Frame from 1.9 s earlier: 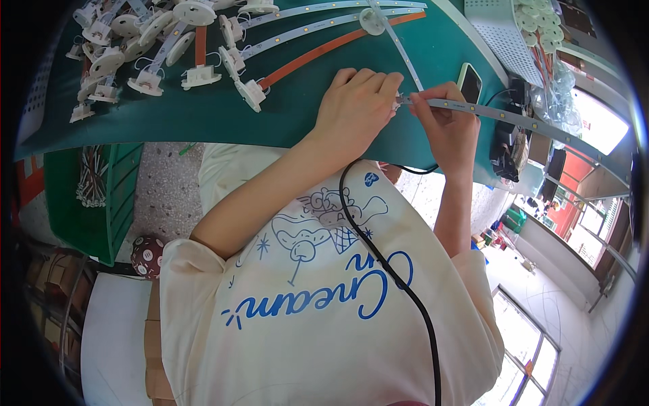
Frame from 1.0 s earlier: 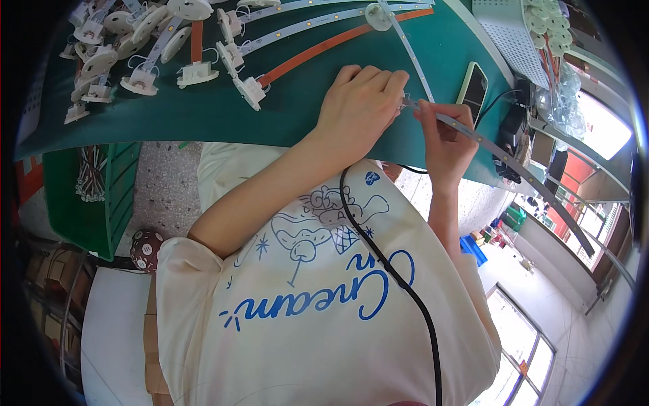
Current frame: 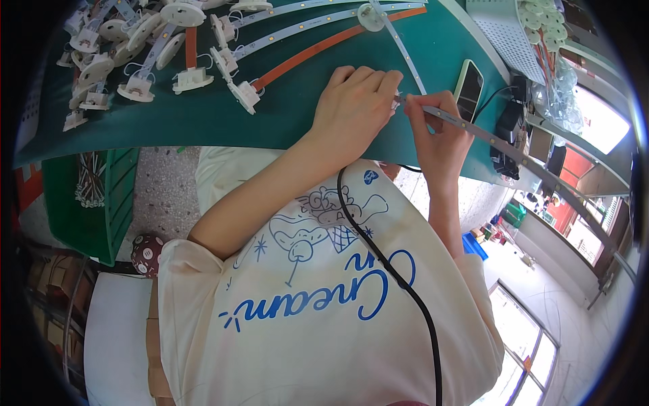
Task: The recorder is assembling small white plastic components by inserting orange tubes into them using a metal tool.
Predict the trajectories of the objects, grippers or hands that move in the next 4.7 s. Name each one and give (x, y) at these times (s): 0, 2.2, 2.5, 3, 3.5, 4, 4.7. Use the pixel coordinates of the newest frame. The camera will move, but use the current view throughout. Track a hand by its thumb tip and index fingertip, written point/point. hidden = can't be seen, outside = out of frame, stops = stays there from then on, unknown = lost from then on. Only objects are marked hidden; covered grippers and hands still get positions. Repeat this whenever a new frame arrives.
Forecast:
orange-backed LED strip with white base: hidden (490, 82) (477, 138) (470, 123) (476, 115) (483, 132) (495, 144)
left hand: (388, 107)/(399, 79) (364, 108)/(378, 77) (360, 103)/(362, 79) (358, 114)/(369, 77) (361, 124)/(374, 85) (367, 122)/(371, 92) (370, 119)/(368, 92)
right hand: (408, 101)/(415, 102) (461, 74)/(493, 75) (397, 90)/(407, 81) (408, 97)/(405, 85) (405, 96)/(404, 89) (398, 106)/(405, 97) (390, 109)/(397, 106)

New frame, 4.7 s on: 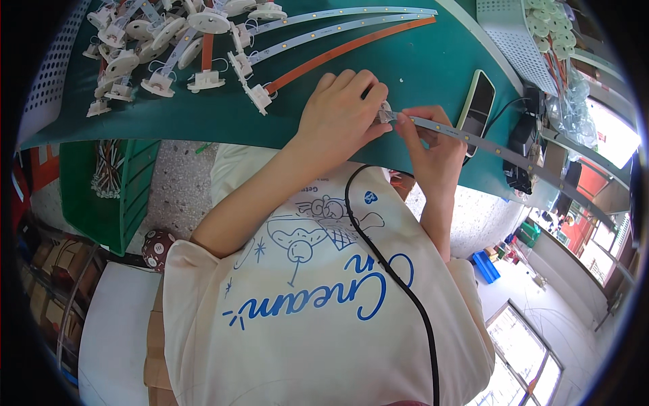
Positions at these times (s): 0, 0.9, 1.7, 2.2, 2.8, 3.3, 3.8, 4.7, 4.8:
orange-backed LED strip with white base: (499, 151) (422, 103) (340, 34) stops
orange-backed LED strip with white base: hidden hidden outside hidden (579, 43) (478, 138) (460, 150) (484, 142) (484, 143)
LED strip with white round base: hidden hidden outside (472, 38) outside stops
left hand: (380, 128)/(378, 101) (380, 118)/(382, 94) (347, 70)/(355, 20) (405, 2)/outside (413, 23)/outside (390, 118)/(399, 85) (373, 137)/(387, 104) (378, 128)/(383, 105) (378, 129)/(383, 105)
right hand: (398, 118)/(406, 115) (399, 116)/(397, 90) outside unknown

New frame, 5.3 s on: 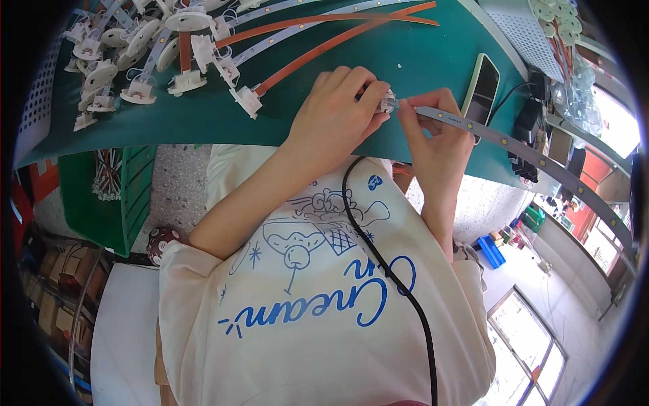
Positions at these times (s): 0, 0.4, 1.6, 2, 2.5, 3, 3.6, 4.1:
orange-backed LED strip with white base: (507, 143) (518, 149) outside outside outside outside stops
orange-backed LED strip with white base: hidden hidden outside hidden (490, 55) outside (303, 27) (303, 27)
left hand: (379, 118)/(383, 94) (382, 117)/(392, 87) (292, 72)/(279, 24) (363, 70)/(359, 20) (343, 62)/(350, 32) (307, 39)/outside (273, 61)/(257, 25) (377, 106)/(384, 38)
right hand: (401, 104)/(411, 107) (402, 101)/(410, 104) outside outside (428, 62)/(424, 58) (361, 34)/(374, 11) outside unknown

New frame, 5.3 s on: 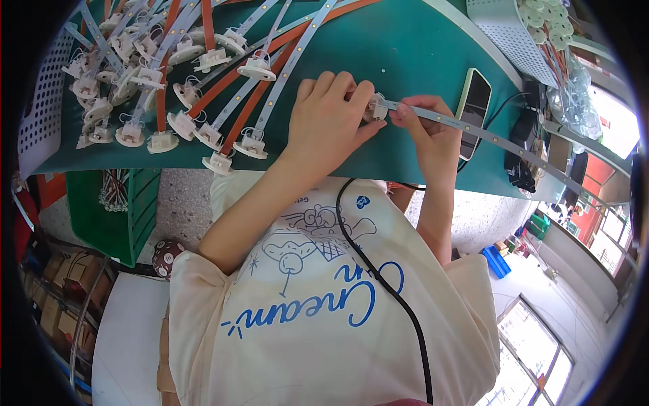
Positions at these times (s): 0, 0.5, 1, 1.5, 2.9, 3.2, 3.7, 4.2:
orange-backed LED strip with white base: (492, 138) (495, 144) (513, 162) (517, 140) (493, 197) (513, 168) (512, 168) (512, 184)
left hand: (373, 124)/(367, 96) (375, 124)/(369, 98) (378, 124)/(370, 101) (382, 127)/(374, 97) (381, 125)/(376, 101) (382, 124)/(377, 104) (379, 118)/(373, 107) (380, 116)/(373, 109)
right hand: (401, 106)/(403, 101) (402, 111)/(406, 110) (396, 112)/(404, 113) (403, 112)/(409, 115) (406, 122)/(409, 124) (416, 116)/(420, 118) (407, 113)/(413, 117) (403, 113)/(409, 117)

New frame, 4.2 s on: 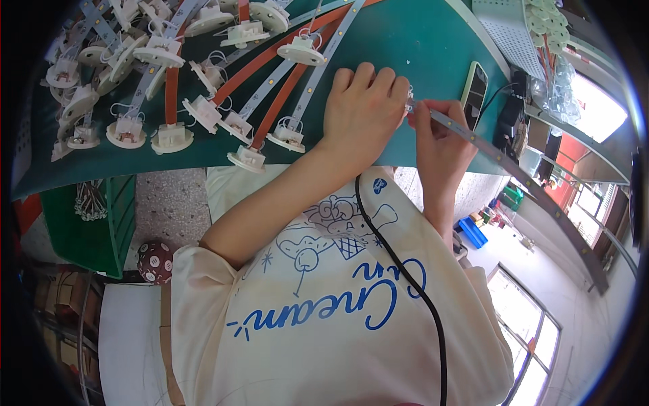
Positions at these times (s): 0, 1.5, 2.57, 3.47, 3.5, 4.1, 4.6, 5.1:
orange-backed LED strip with white base: hidden (511, 1) (466, 71) (482, 133) (482, 134) (476, 121) (495, 136) (494, 152)
left hand: (396, 104)/(392, 98) (404, 102)/(397, 22) (393, 121)/(402, 102) (388, 126)/(399, 114) (388, 126)/(399, 115) (388, 127)/(398, 111) (387, 133)/(400, 113) (396, 132)/(403, 117)
right hand: (421, 103)/(425, 107) (567, 39)/(568, 30) (420, 108)/(417, 94) (431, 124)/(430, 115) (432, 125)/(431, 116) (430, 118)/(429, 115) (437, 115)/(432, 107) (423, 125)/(425, 122)

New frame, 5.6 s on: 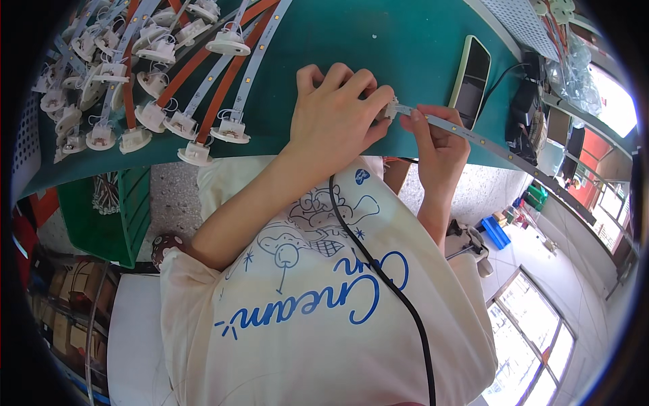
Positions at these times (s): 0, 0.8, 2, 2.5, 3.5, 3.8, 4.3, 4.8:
orange-backed LED strip with white base: (497, 150) (505, 160) (556, 119) (571, 148) (528, 106) (439, 8) hidden hidden
left hand: (382, 120)/(384, 101) (383, 116)/(385, 101) (408, 102)/(405, 33) (408, 152)/(428, 54) (347, 54)/(354, 0) (232, 34)/outside (178, 65)/(134, 24) (241, 89)/(204, 39)
right hand: (413, 113)/(417, 109) (411, 114)/(415, 114) (468, 77)/(458, 65) (495, 114)/(484, 98) (426, 33)/(424, 13) outside outside outside

